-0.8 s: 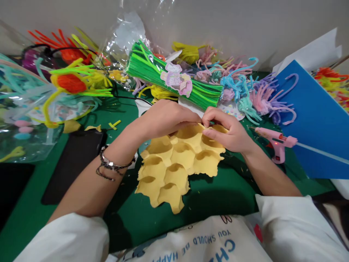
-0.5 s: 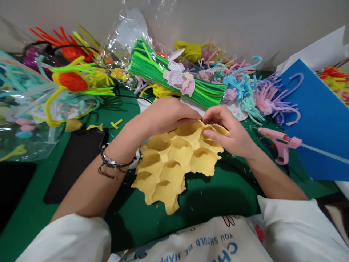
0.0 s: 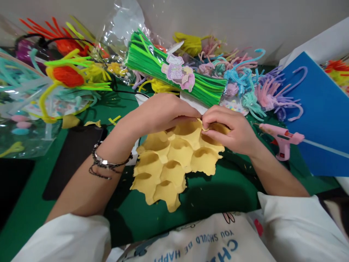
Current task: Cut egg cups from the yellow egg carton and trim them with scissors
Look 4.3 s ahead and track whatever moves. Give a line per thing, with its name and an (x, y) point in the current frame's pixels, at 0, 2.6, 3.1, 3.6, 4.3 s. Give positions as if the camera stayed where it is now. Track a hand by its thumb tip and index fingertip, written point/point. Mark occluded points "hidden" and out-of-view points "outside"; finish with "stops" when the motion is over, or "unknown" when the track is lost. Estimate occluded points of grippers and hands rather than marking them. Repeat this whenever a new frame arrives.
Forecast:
right hand: (204, 130)/(205, 132) (200, 129)/(204, 131) (205, 143)/(198, 132) (198, 135)/(204, 131) (199, 132)/(209, 131)

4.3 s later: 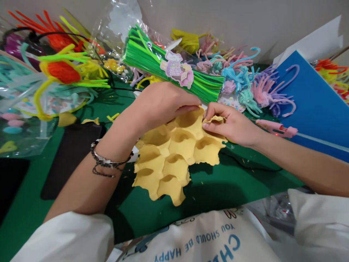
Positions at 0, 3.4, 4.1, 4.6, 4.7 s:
right hand: (201, 126)/(210, 125) (196, 142)/(208, 140) (200, 140)/(206, 141) (203, 140)/(209, 143) (203, 138)/(210, 143)

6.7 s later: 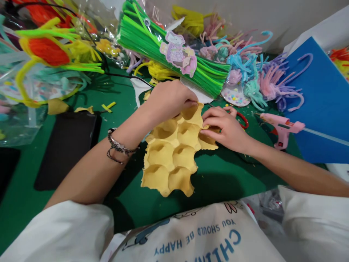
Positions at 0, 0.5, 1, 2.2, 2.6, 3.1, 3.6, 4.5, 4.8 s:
yellow egg carton: (173, 146) (173, 146) (173, 150) (172, 152) (173, 159) (174, 148) (174, 149) (176, 152) (177, 152)
right hand: (200, 130)/(202, 133) (201, 130)/(201, 135) (197, 136)/(202, 137) (198, 143)/(196, 142) (200, 148)/(201, 148) (199, 150)/(198, 127) (202, 145)/(193, 139) (204, 149)/(201, 149) (204, 147)/(204, 149)

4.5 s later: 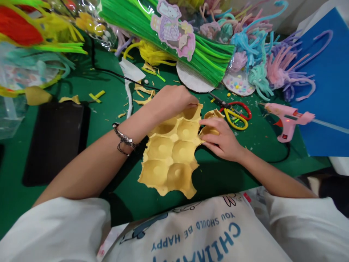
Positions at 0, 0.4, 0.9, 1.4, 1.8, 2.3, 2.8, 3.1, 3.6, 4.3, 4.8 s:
yellow egg carton: (172, 146) (174, 146) (174, 146) (164, 136) (153, 115) (160, 121) stops
yellow egg cup: (213, 116) (213, 117) (213, 117) (215, 114) (211, 97) (197, 101) outside outside hidden hidden (157, 38)
yellow egg cup: (209, 131) (209, 132) (210, 132) (219, 126) (227, 117) (222, 106) hidden hidden hidden hidden (192, 18)
left hand: (190, 104)/(190, 108) (192, 105)/(193, 107) (196, 103)/(197, 107) (177, 88)/(178, 92) (158, 50)/(151, 36) (207, 93)/(204, 93) outside outside unknown
right hand: (203, 142)/(200, 142) (203, 140)/(203, 142) (206, 138)/(206, 142) (216, 131)/(218, 132) (226, 129)/(220, 130) (236, 117)/(234, 103) (147, 208)/(129, 204) (144, 210)/(122, 205) (144, 218)/(118, 213) (135, 244)/(106, 249) (191, 261)/outside

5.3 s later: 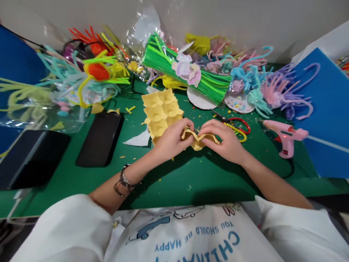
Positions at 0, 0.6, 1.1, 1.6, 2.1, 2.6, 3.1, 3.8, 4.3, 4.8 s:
yellow egg cup: (189, 138) (192, 143) (196, 140) (193, 140) (212, 118) (209, 107) (208, 108) (207, 108) (202, 106) (197, 108)
yellow egg cup: (208, 140) (212, 144) (212, 145) (210, 143) (235, 122) (232, 112) (233, 114) (230, 116) (226, 115) (220, 116)
left hand: (191, 136)/(192, 133) (203, 142)/(202, 140) (124, 128)/(102, 113) (127, 120)/(107, 110) (225, 113)/(221, 113) (215, 97)/(216, 97) (221, 95)/(220, 100) (218, 91)/(218, 99) (211, 94)/(214, 98) (203, 105)/(205, 106)
right hand: (202, 139)/(198, 137) (203, 141)/(203, 142) (205, 136)/(206, 138) (202, 136)/(202, 136) (221, 114)/(223, 112) (219, 101)/(216, 95) (219, 101)/(219, 97) (218, 103)/(223, 103) (214, 104)/(217, 102) (209, 108)/(211, 102)

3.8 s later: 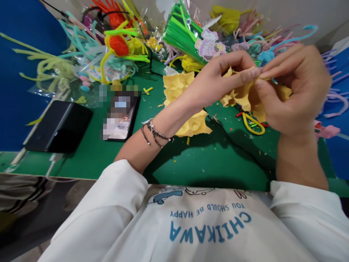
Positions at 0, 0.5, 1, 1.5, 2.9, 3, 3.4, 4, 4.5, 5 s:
yellow egg cup: (239, 90) (233, 88) (225, 91) (225, 92) (228, 83) (230, 84) (229, 81) (228, 74) (226, 72) (213, 63)
yellow egg cup: (264, 100) (261, 99) (250, 101) (249, 103) (249, 91) (251, 91) (253, 88) (258, 83) (257, 83) (274, 76)
left hand: (257, 71)/(253, 81) (247, 73)/(247, 80) (232, 87)/(233, 90) (236, 93)/(234, 94) (240, 78)/(234, 80) (240, 80)/(235, 80) (235, 82)/(234, 81) (239, 78)/(237, 73) (237, 78)/(234, 71) (222, 50)/(223, 54)
right hand: (254, 84)/(262, 84) (248, 86)/(253, 83) (239, 91)/(242, 85) (238, 91)/(240, 91) (238, 85)/(237, 83) (240, 84)/(238, 82) (243, 84)/(238, 83) (242, 82)/(244, 70) (246, 79)/(247, 79) (259, 76)/(260, 67)

